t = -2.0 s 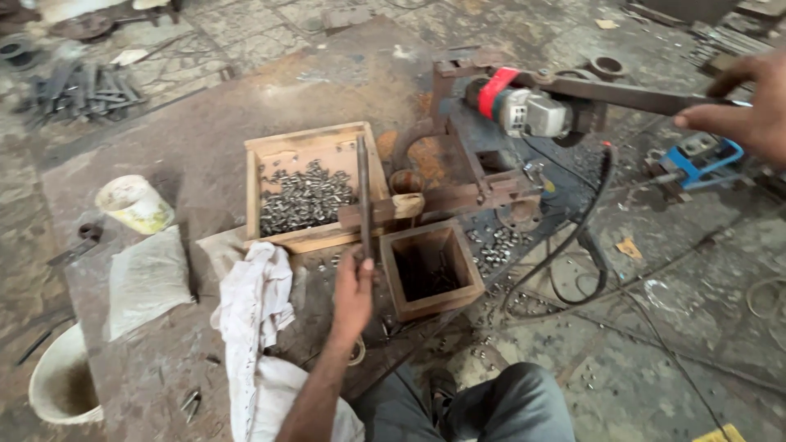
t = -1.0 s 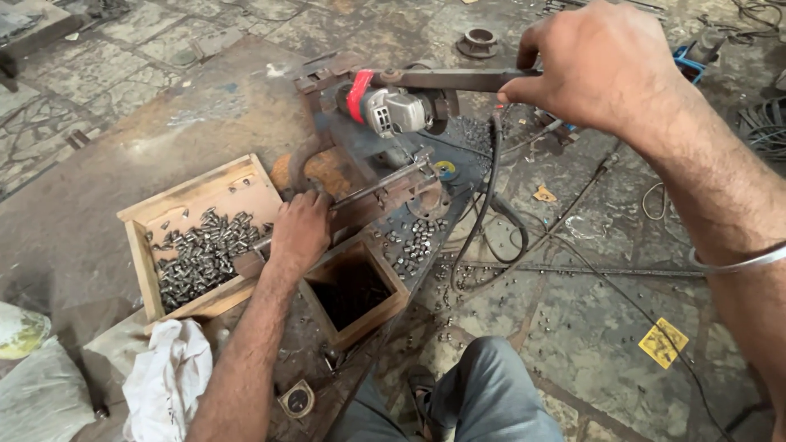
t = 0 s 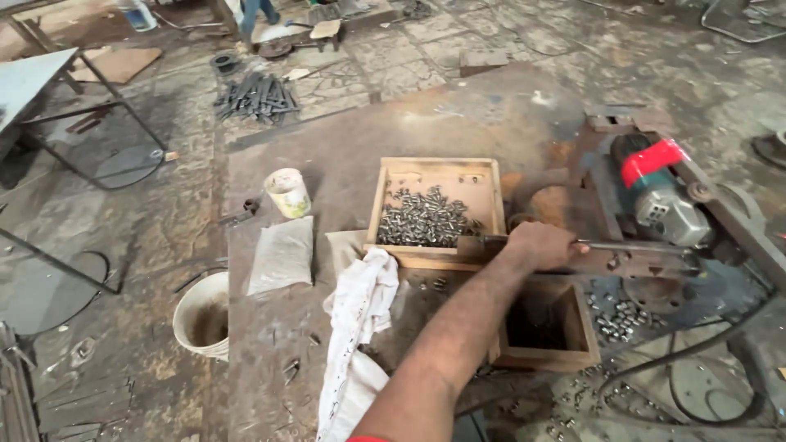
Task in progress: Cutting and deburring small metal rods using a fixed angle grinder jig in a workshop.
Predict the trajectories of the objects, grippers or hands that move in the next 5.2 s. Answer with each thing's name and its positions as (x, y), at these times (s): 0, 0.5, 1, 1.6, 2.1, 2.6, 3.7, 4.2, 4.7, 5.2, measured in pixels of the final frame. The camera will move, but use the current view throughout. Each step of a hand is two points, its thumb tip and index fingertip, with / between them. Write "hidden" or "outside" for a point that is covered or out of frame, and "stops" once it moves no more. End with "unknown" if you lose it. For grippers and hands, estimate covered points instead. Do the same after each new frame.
long steel rod: (580, 244) (579, 243) (576, 242) (553, 241) (549, 241) (553, 242) stops
angle grinder with red tape and lever handle: hidden hidden (678, 201) (659, 203) stops
left hand: (587, 248)/(569, 247) (584, 250)/(567, 249) (584, 250)/(561, 253) (569, 246)/(552, 239) (567, 245)/(546, 239) (567, 245)/(546, 242) (567, 250)/(550, 241) (566, 248)/(553, 241) (577, 247)/(565, 241) (579, 247)/(567, 242)

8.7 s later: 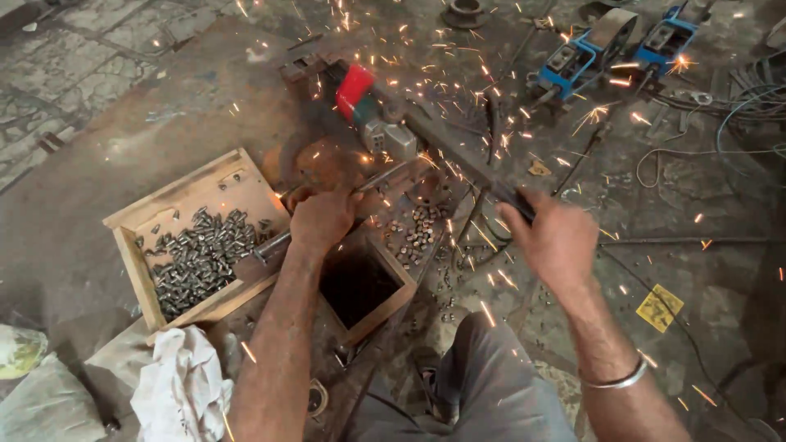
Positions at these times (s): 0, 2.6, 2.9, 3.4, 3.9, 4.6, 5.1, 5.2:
long steel rod: (335, 206) (301, 395) (376, 286) (406, 279) (371, 292) (390, 318) (223, 363) (235, 355)
angle grinder with red tape and lever handle: (391, 126) (414, 79) (375, 94) (384, 96) (386, 89) (380, 93) (393, 82) (394, 80)
left hand: (357, 197)/(345, 198) (321, 335)/(336, 320) (389, 242)/(400, 250) (415, 246)/(423, 238) (386, 264)/(395, 255) (411, 295)/(417, 270) (256, 342)/(246, 327) (266, 332)/(253, 318)
right hand: (498, 208)/(519, 191) (528, 49)/(561, 33) (506, 60)/(560, 26) (507, 66)/(554, 31) (518, 55)/(560, 24) (519, 65)/(557, 31) unknown

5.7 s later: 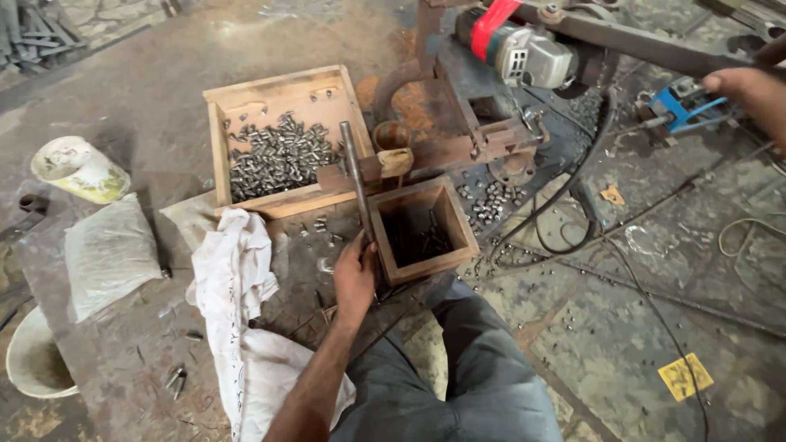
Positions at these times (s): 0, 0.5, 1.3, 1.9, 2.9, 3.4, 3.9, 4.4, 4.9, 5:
angle grinder with red tape and lever handle: (543, 49) (542, 51) (542, 61) (546, 59) (544, 64) (549, 63) stops
small metal pin: hidden hidden hidden hidden (334, 110) (353, 113) (343, 107) hidden hidden hidden
left hand: (372, 246)/(366, 228) (432, 225)/(430, 222) (425, 236)/(425, 234) (404, 198)/(418, 189) (340, 109)/(340, 100) (353, 120)/(356, 106) (361, 112)/(350, 108) (355, 123)/(352, 120) (374, 247)/(368, 236) (373, 248)/(367, 235)
right hand: (708, 85)/(706, 103) (695, 111)/(736, 105) (674, 109)/(670, 122) (688, 107)/(674, 125) (689, 112)/(685, 131) (691, 112)/(680, 132) (689, 113)/(678, 140) (696, 119)/(709, 125) (704, 115)/(748, 102) (703, 118)/(753, 103)

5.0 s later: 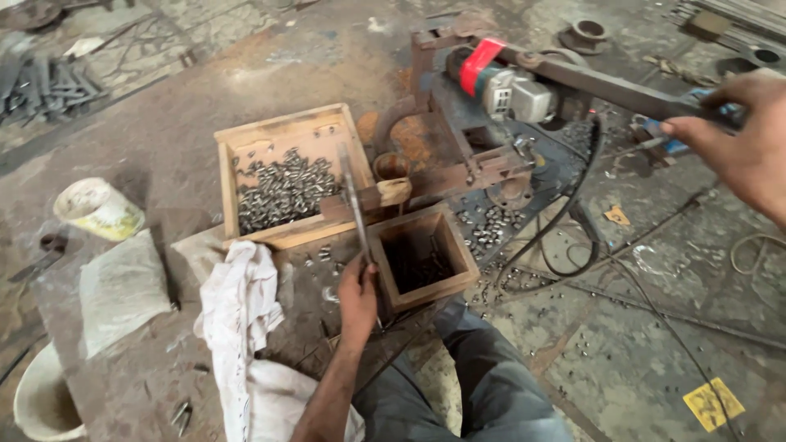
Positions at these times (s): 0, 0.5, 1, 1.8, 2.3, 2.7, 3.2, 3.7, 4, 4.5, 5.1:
long steel rod: (362, 233) (421, 190) (442, 166) stops
angle grinder with red tape and lever handle: (523, 88) (525, 85) (527, 82) (525, 82) (508, 107) (504, 110) stops
left hand: (370, 267)/(364, 255) (368, 222)/(363, 212) (415, 182)/(410, 171) (420, 177)/(416, 169) (440, 170)/(427, 171) stops
right hand: (666, 129)/(711, 113) (657, 121)/(714, 91) (648, 121)/(707, 91) (641, 130)/(695, 106) (597, 191)/(633, 178) (588, 202)/(622, 189) (586, 205)/(618, 192) (585, 205)/(618, 204) (585, 205)/(617, 208) stops

